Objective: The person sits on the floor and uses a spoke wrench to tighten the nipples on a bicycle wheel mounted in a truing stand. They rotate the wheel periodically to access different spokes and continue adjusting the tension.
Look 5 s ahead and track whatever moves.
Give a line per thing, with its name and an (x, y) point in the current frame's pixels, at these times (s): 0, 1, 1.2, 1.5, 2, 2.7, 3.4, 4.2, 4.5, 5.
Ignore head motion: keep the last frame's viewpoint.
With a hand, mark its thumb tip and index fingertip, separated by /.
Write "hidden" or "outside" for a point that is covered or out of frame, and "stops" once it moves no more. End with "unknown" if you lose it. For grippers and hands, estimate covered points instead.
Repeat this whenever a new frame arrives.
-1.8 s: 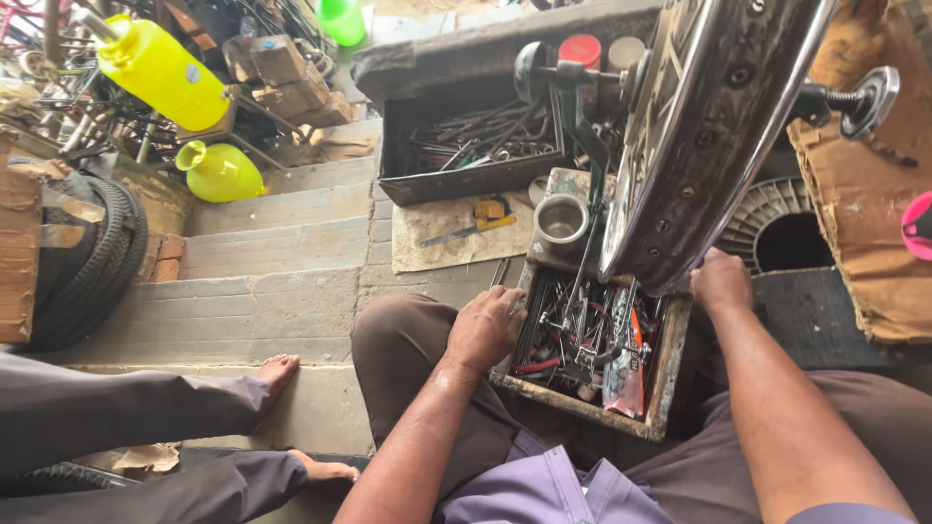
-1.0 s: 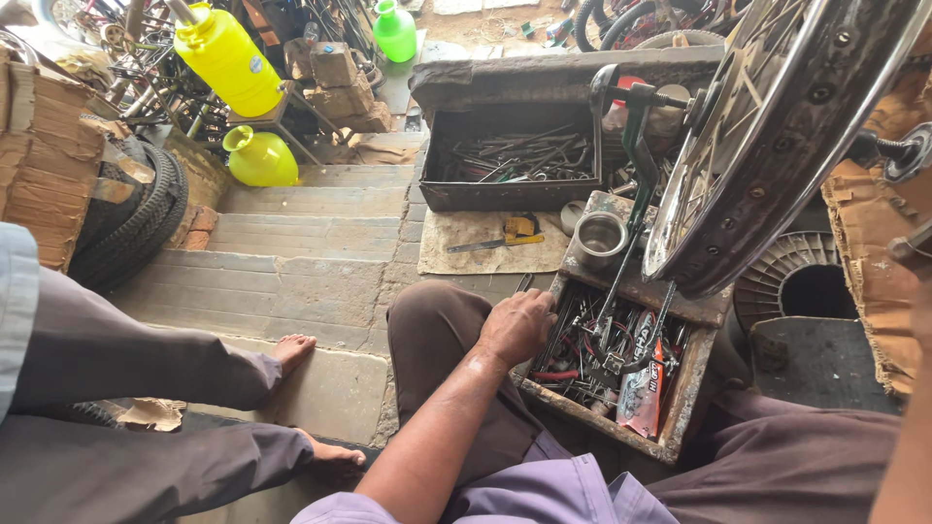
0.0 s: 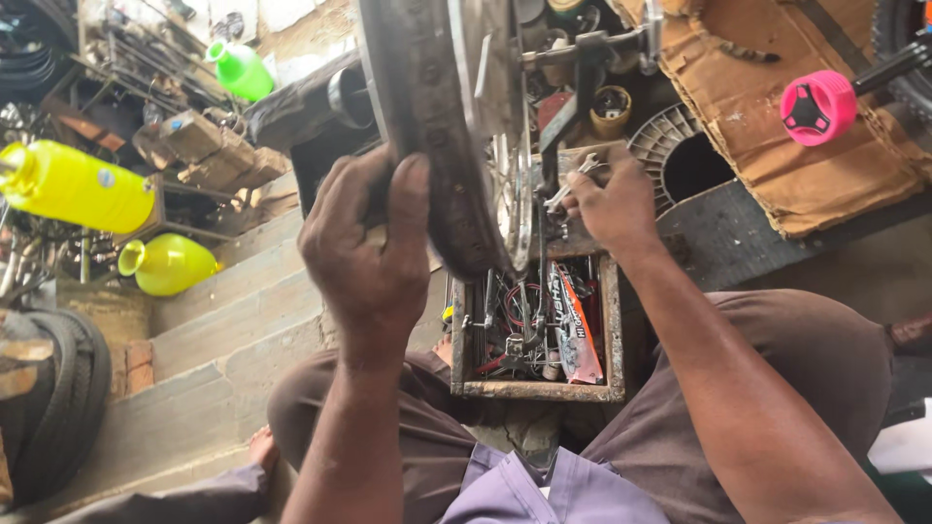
chrome spoked wheel: (454, 102) (445, 123) (440, 125) (441, 126) (440, 122) (447, 120) (450, 124) (447, 123) (437, 118) (468, 45)
small metal spoke wrench: (574, 180) (559, 184) (559, 184) (560, 185) (560, 181) (560, 181) (563, 183) (559, 184) (551, 187) hidden
left hand: (411, 168)/(404, 165) (497, 280)/(493, 270) (493, 282)/(489, 273) (492, 283)/(488, 275) (491, 285)/(487, 277) (473, 269)/(442, 239) (464, 269)/(454, 258) (489, 285)/(488, 276) (492, 280)/(487, 269) (486, 260)/(481, 243)
right hand: (572, 173)/(578, 163) (563, 176)/(567, 174) (564, 177)/(568, 174) (564, 178)/(568, 176) (564, 175)/(570, 173) (564, 175)/(569, 172) (567, 178)/(570, 174) (564, 178)/(568, 176) (551, 177)/(545, 171) (526, 198)/(530, 182)

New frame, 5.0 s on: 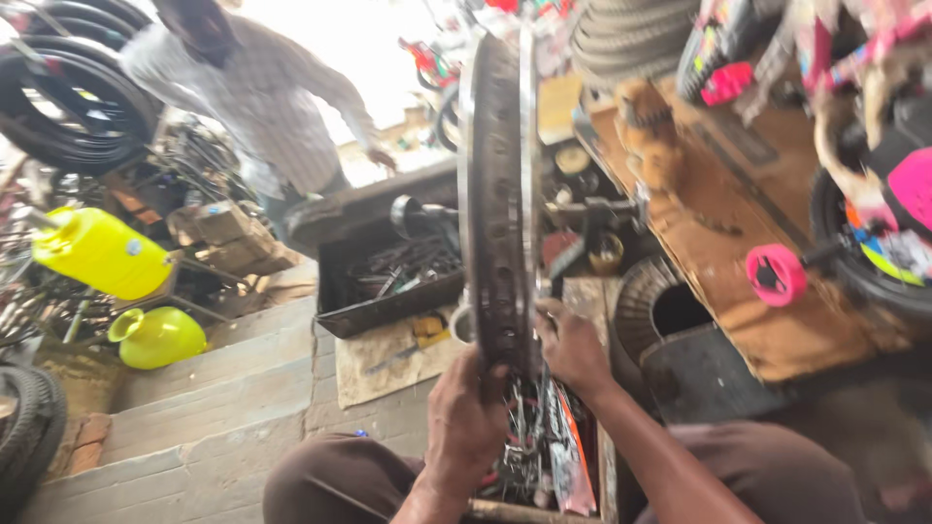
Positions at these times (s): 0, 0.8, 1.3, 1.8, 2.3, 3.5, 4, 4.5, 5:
chrome spoked wheel: (499, 196) (506, 305) (509, 303) (506, 284) (510, 298) (503, 192) (516, 203) (516, 219) (536, 224)
left hand: (501, 366)/(497, 350) (468, 266)/(450, 246) (470, 239)/(466, 240) (464, 248)/(449, 223) (489, 239)/(463, 212) (500, 311)/(497, 267) (512, 340)/(515, 306) (522, 335)/(531, 321) (529, 336)/(538, 327)
right hand: (536, 317)/(540, 304) (534, 356)/(539, 357) (544, 398)/(536, 381) (555, 392)/(537, 375) (576, 392)/(549, 371) (559, 350)/(543, 330) (572, 321)/(564, 305) (573, 345)/(571, 335) (589, 334)/(586, 318)

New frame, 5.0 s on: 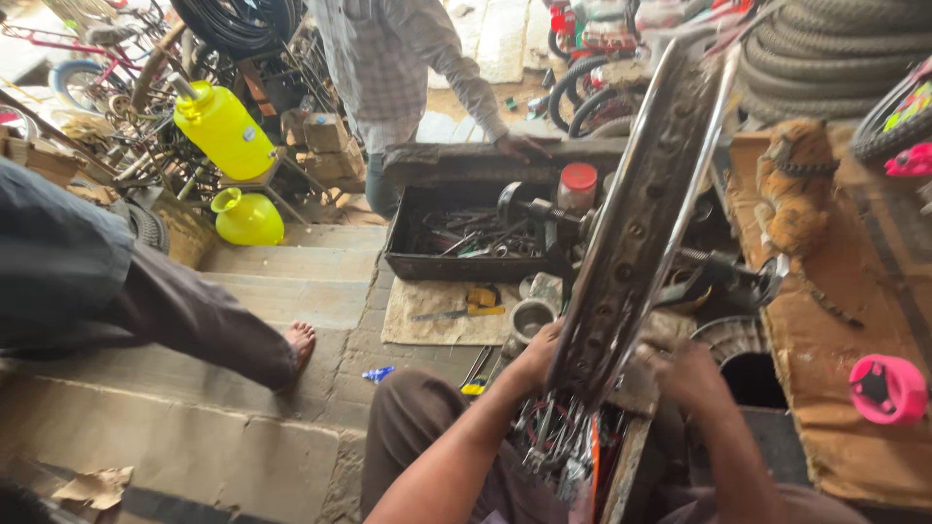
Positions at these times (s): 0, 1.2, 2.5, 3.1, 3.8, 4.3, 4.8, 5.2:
chrome spoked wheel: (641, 226) (593, 223) (576, 230) (602, 235) (610, 237) (612, 237) (562, 228) (607, 238)
small metal spoke wrench: hidden (652, 335) (614, 343) (638, 340) (637, 367) (625, 360) (610, 351) (617, 383)
left hand: (586, 334)/(597, 329) (560, 330)/(582, 315) (580, 321)/(593, 319) (568, 320)/(584, 312) (589, 346)/(592, 324) (580, 321)/(596, 325) (559, 335)/(566, 313) (580, 337)/(589, 321)
right hand: (647, 356)/(649, 339) (664, 328)/(668, 312) (623, 334)/(624, 314) (653, 329)/(648, 323) (636, 353)/(637, 345) (623, 345)/(625, 323) (637, 340)/(633, 327) (606, 362)/(608, 353)

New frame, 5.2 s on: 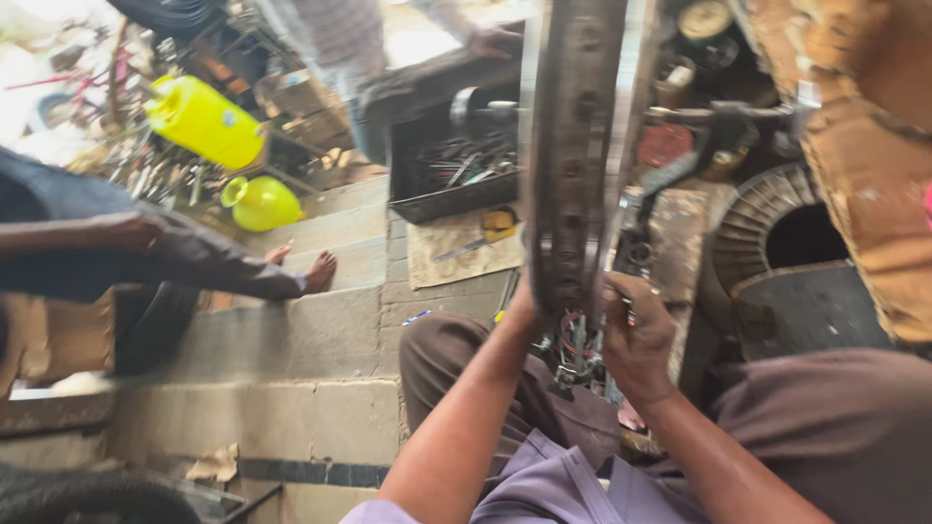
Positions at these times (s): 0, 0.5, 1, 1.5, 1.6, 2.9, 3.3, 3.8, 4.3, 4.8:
chrome spoked wheel: (585, 138) (612, 139) (549, 150) (546, 146) (542, 144) (573, 129) (541, 126) (532, 132) (542, 125) (542, 127)
small metal spoke wrench: (623, 303) (627, 289) (631, 276) (604, 301) (602, 300) (590, 293) (606, 270) (592, 276) (596, 270) (600, 265)
left hand: (579, 258)/(587, 237) (579, 253)/(601, 254) (567, 269)/(578, 259) (573, 232)/(587, 247) (566, 227)/(581, 247) (552, 240)/(572, 225) (566, 243)/(583, 242) (545, 230)/(559, 223) (560, 244)/(573, 236) (562, 228)/(581, 242)
right hand: (607, 284)/(609, 272) (630, 243)/(624, 236) (642, 263)/(650, 240) (603, 297)/(603, 285) (602, 297)/(602, 287) (590, 291)/(575, 291) (604, 270)/(605, 264) (623, 223)/(618, 250) (611, 244)/(612, 281) (610, 272)/(593, 263)

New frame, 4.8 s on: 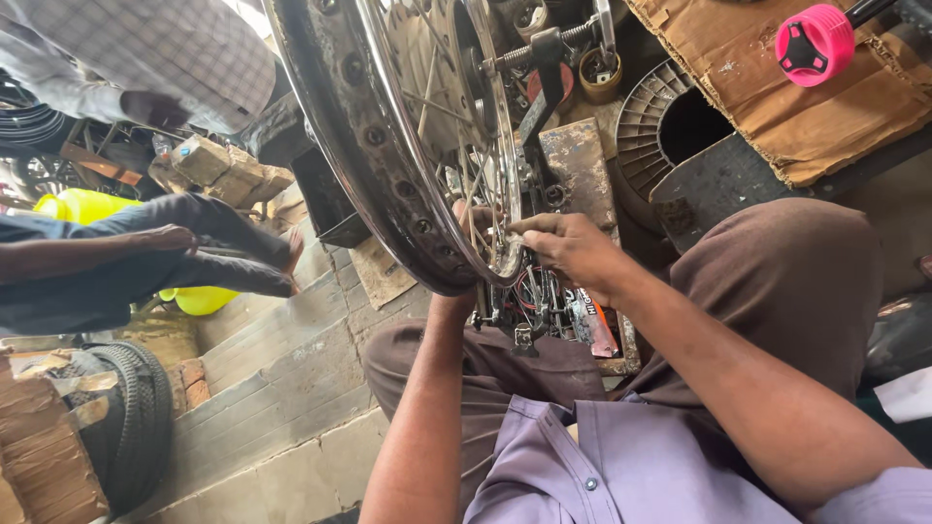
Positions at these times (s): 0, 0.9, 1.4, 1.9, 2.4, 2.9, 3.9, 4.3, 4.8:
chrome spoked wheel: (411, 124) (416, 128) (402, 127) (438, 127) (470, 117) (423, 127) (417, 145) (406, 137) (408, 134)
small metal spoke wrench: (515, 233) (522, 254) (535, 235) (533, 233) (530, 232) (528, 230) (519, 244) stops
left hand: (468, 212)/(493, 218) (476, 240)/(483, 234) (486, 236)/(488, 220) (479, 230)/(498, 224) (455, 216)/(490, 218) (451, 241)/(462, 222) (467, 285)/(472, 272) (428, 271)/(452, 265) (437, 271)/(453, 255)
right hand: (525, 236)/(510, 233) (538, 174)/(527, 205) (555, 212)/(535, 227) (509, 227)/(516, 226) (515, 181)/(515, 191) (536, 234)/(531, 238) (522, 200)/(525, 204) (525, 189)/(517, 202) (515, 241)/(536, 248)

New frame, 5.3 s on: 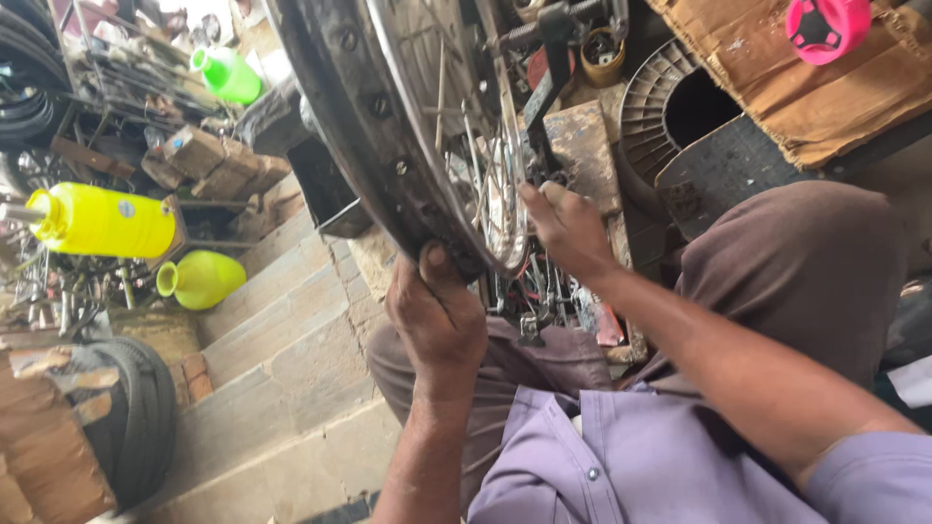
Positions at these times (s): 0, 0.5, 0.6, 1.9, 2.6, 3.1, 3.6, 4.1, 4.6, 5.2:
chrome spoked wheel: (411, 114) (412, 101) (420, 108) (415, 123) (415, 145) (404, 135) (410, 139) (392, 129) stops
small metal spoke wrench: (527, 229) hidden hidden (517, 193) hidden hidden hidden hidden hidden hidden
left hand: (432, 243)/(456, 230) (443, 248)/(461, 239) (445, 250)/(462, 243) (482, 270)/(493, 265) (480, 274)/(484, 265) (483, 285)/(494, 268) (485, 277)/(497, 258) (426, 270)/(452, 246) (447, 263)/(456, 253) (437, 264)/(452, 253)
right hand: (521, 197)/(541, 226) (529, 147)/(530, 170) (525, 178)/(533, 194) (526, 152)/(516, 135) (521, 192)/(524, 194) (505, 193)/(514, 191) (522, 183)/(518, 186) (501, 196)/(514, 210) (514, 172)/(524, 184) (525, 186)/(529, 188)

